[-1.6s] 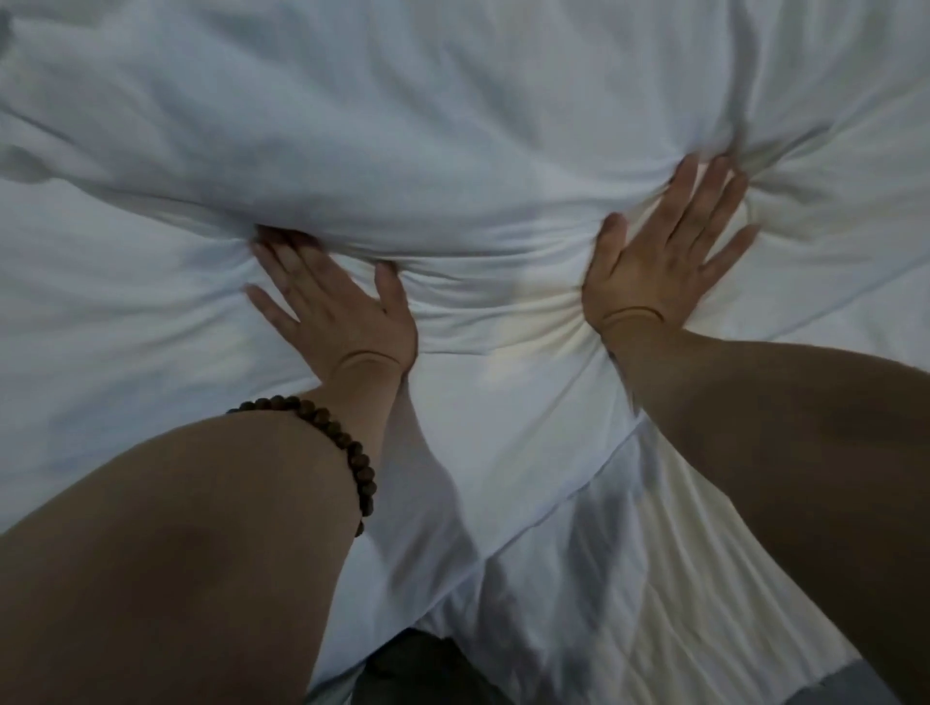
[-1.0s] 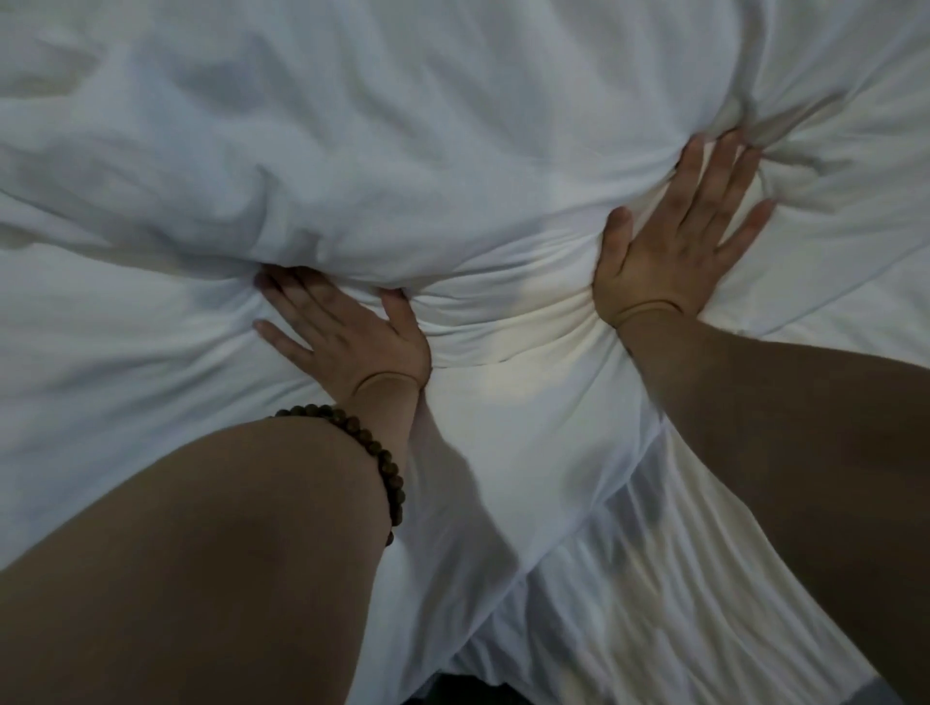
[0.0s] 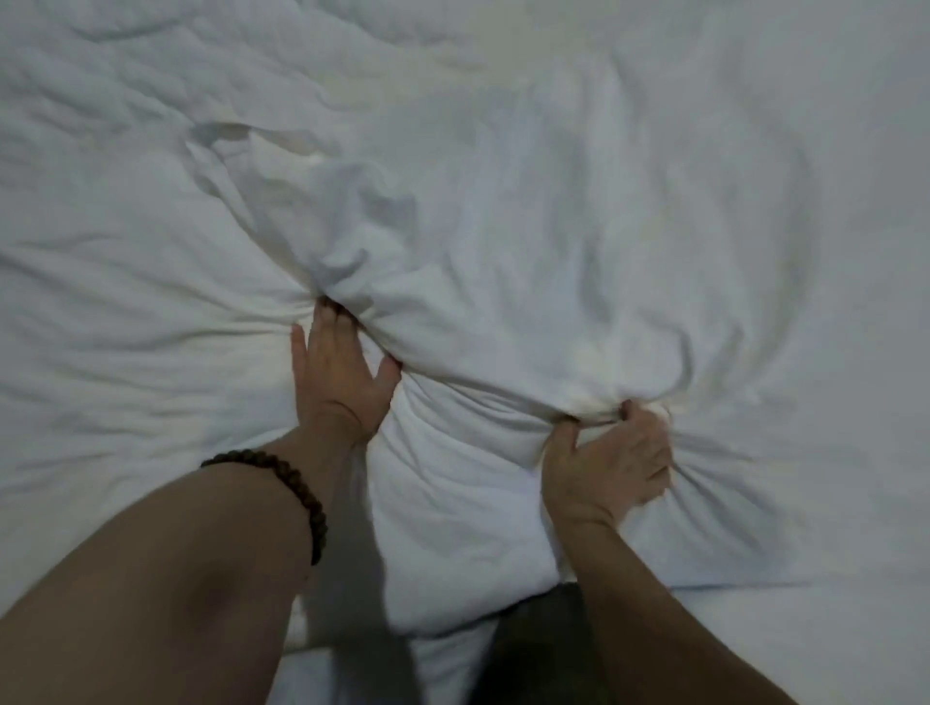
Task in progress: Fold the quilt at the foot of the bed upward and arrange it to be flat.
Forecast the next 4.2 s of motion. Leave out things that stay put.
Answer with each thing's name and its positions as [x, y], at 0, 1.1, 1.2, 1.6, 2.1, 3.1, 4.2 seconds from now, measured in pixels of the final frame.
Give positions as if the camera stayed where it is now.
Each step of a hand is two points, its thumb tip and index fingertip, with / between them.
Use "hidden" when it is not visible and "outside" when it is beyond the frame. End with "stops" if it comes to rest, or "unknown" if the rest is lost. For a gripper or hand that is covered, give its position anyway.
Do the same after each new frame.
white quilt: [494, 334] [627, 316] [619, 325] [542, 328] [532, 397] [640, 343] [427, 482]
left hand: [384, 347]/[345, 310] [524, 127]/[499, 64] [538, 136]/[504, 78] [525, 359]/[488, 301] [607, 486]/[580, 415] [831, 522]/[865, 458] [484, 584]/[485, 524]
right hand: [577, 422]/[628, 404] [837, 63]/outside [828, 79]/outside [665, 322]/[699, 265] [671, 458]/[722, 409] outside [561, 551]/[570, 493]

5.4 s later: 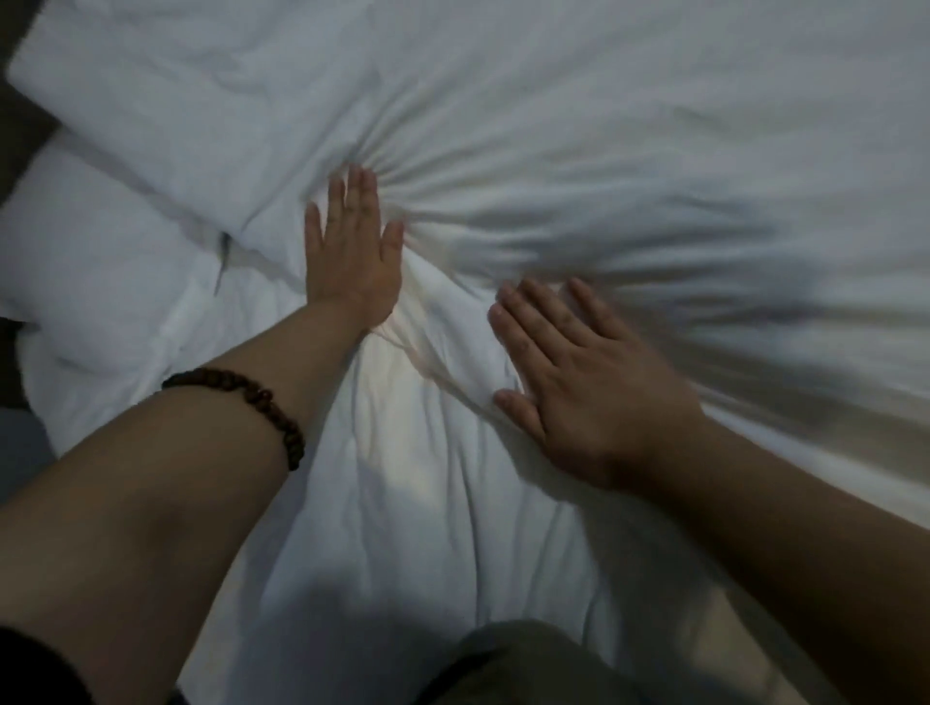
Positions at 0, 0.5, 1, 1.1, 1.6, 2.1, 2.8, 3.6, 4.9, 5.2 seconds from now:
white quilt: [610, 204] [484, 163] [440, 144] [423, 143] [367, 131] [393, 133] outside outside hidden hidden
left hand: [388, 222]/[358, 179] [332, 197]/[296, 168] [292, 171]/[247, 143] [249, 159]/[200, 136] [136, 83]/[102, 101] [96, 68]/[91, 123] outside outside unknown
right hand: [499, 384]/[507, 304] [378, 295]/[390, 231] [357, 271]/[370, 222] [348, 265]/[363, 217] [289, 224]/[305, 176] [277, 225]/[295, 175] outside [519, 222]/[600, 214] unknown

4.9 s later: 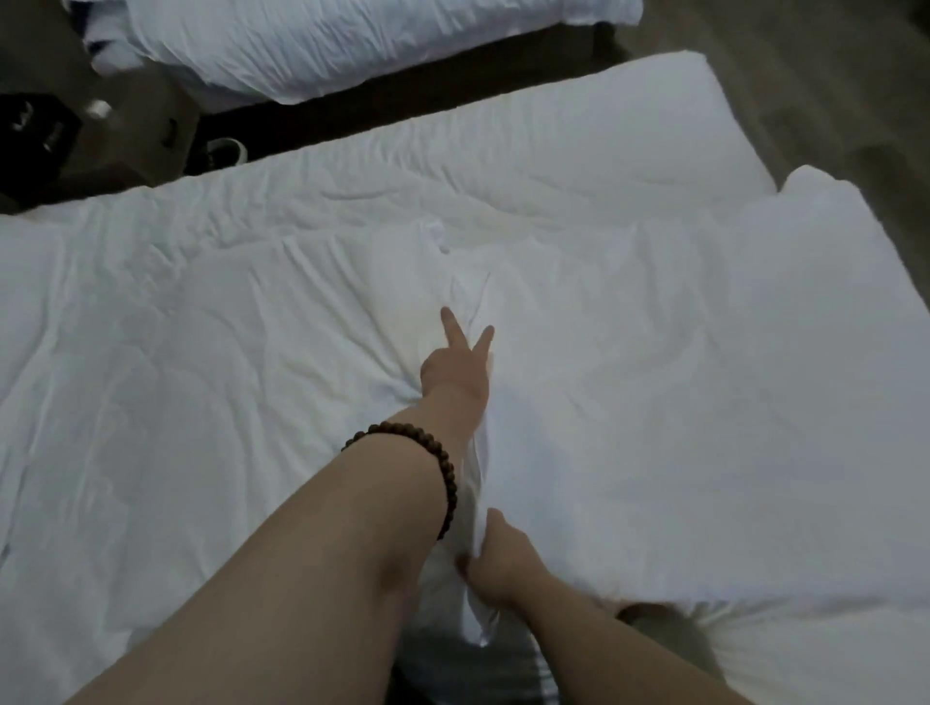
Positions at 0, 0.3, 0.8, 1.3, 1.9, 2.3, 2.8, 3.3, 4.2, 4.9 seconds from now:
white quilt: [552, 407] [547, 403] [575, 402] [584, 397] [429, 397] [360, 384] [349, 358] [424, 430] [498, 397] [538, 389]
left hand: [452, 373]/[486, 320] [447, 331]/[443, 292] [482, 287]/[483, 238] [507, 312]/[508, 267] [209, 451]/[178, 443] [162, 539]/[164, 548] [176, 552]/[194, 558] [200, 546]/[215, 558] [194, 539]/[172, 564] outside
right hand: [457, 558]/[477, 527] [465, 556]/[480, 520] [513, 564]/[517, 544] [526, 565]/[530, 543] [310, 490]/[301, 446] [192, 516]/[187, 477] [169, 438]/[188, 392] [187, 360]/[213, 323] [411, 603]/[453, 556] outside

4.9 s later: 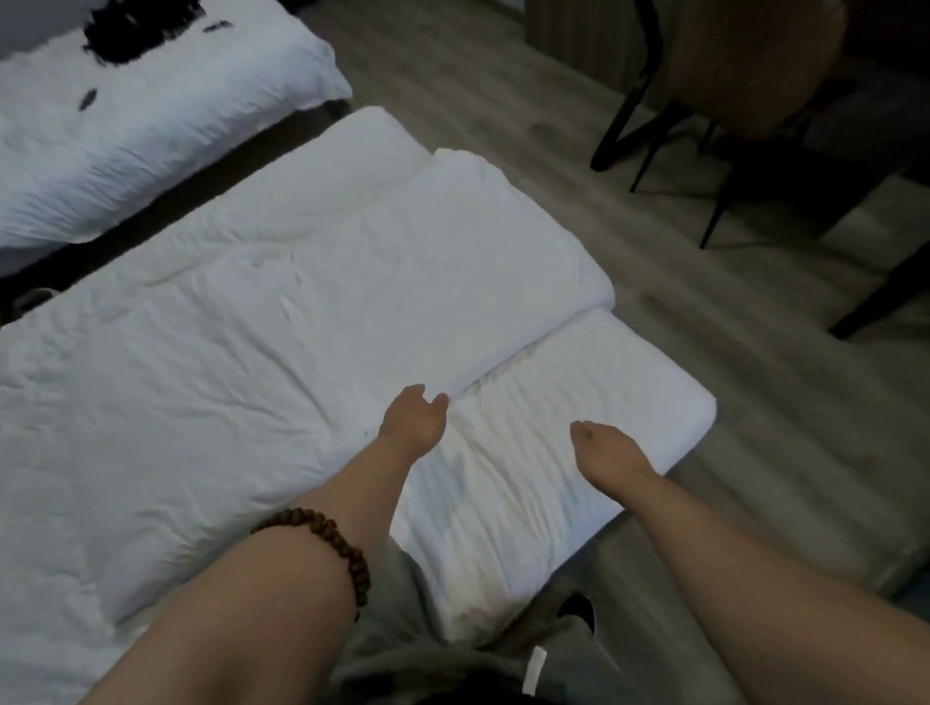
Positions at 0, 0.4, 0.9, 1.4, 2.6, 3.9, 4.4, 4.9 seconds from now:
white quilt: [334, 349] [334, 349] [334, 349] [334, 349] [334, 349] [482, 339] [489, 287] [475, 286]
left hand: [442, 392]/[417, 384] [506, 372]/[484, 373] [574, 326]/[578, 334] [649, 232]/[658, 233] [533, 151]/[536, 162] [533, 157]/[531, 154] [556, 141]/[561, 148] [553, 108]/[542, 113]
right hand: [578, 424]/[577, 439] [721, 376]/[705, 400] [810, 225]/[799, 252] [761, 130]/[758, 154] [522, 73]/[507, 81] [489, 169]/[465, 193] [479, 107]/[482, 120] [483, 57]/[487, 92]

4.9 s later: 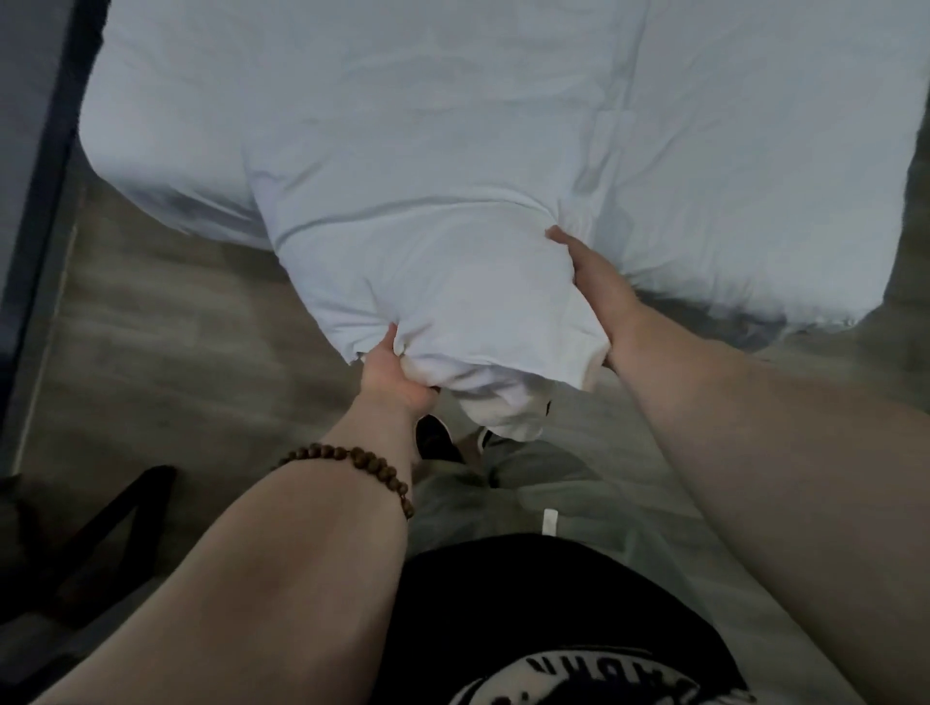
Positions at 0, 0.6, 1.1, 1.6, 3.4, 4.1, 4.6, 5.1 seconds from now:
white quilt: [429, 160] [419, 111] [422, 85] [434, 32] outside outside outside outside
left hand: [406, 323]/[434, 327] [341, 359]/[366, 360] [282, 382]/[276, 373] [239, 282]/[288, 323] unknown
right hand: [533, 231]/[525, 257] [480, 367]/[460, 359] [521, 368]/[508, 348] [521, 372]/[511, 348] outside outside [583, 60]/[628, 113] [604, 44]/[618, 123]

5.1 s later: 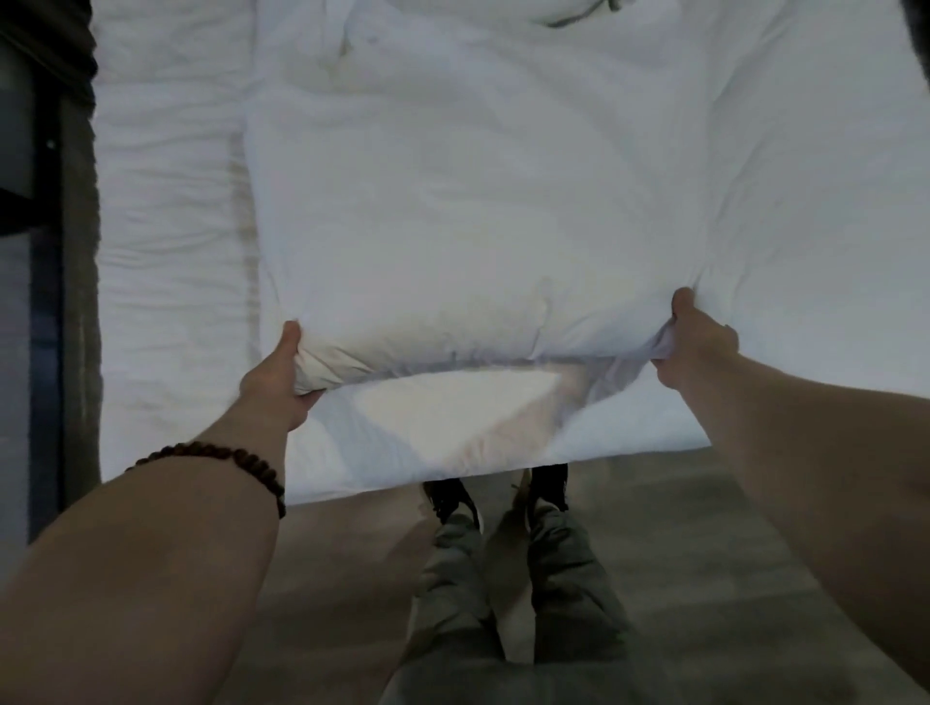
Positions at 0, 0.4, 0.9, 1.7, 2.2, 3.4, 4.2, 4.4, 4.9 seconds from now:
white quilt: [480, 160] [472, 122] [495, 213] [486, 319] [495, 222] [472, 183] [465, 196] [462, 258] [472, 209]
left hand: [300, 316]/[301, 342] [220, 315]/[233, 342] [292, 425]/[246, 462] [448, 381]/[417, 343] [327, 354]/[271, 380] [343, 288]/[335, 241] [280, 207]/[268, 212] [267, 137]/[261, 151] [218, 231]/[224, 190]
right hand: [684, 276]/[699, 318] [763, 269]/[771, 307] [738, 393]/[769, 404] [550, 375]/[570, 329] [638, 323]/[694, 300] [390, 181]/[406, 157] [368, 211]/[361, 205] [330, 223]/[331, 230] [465, 154]/[478, 144]

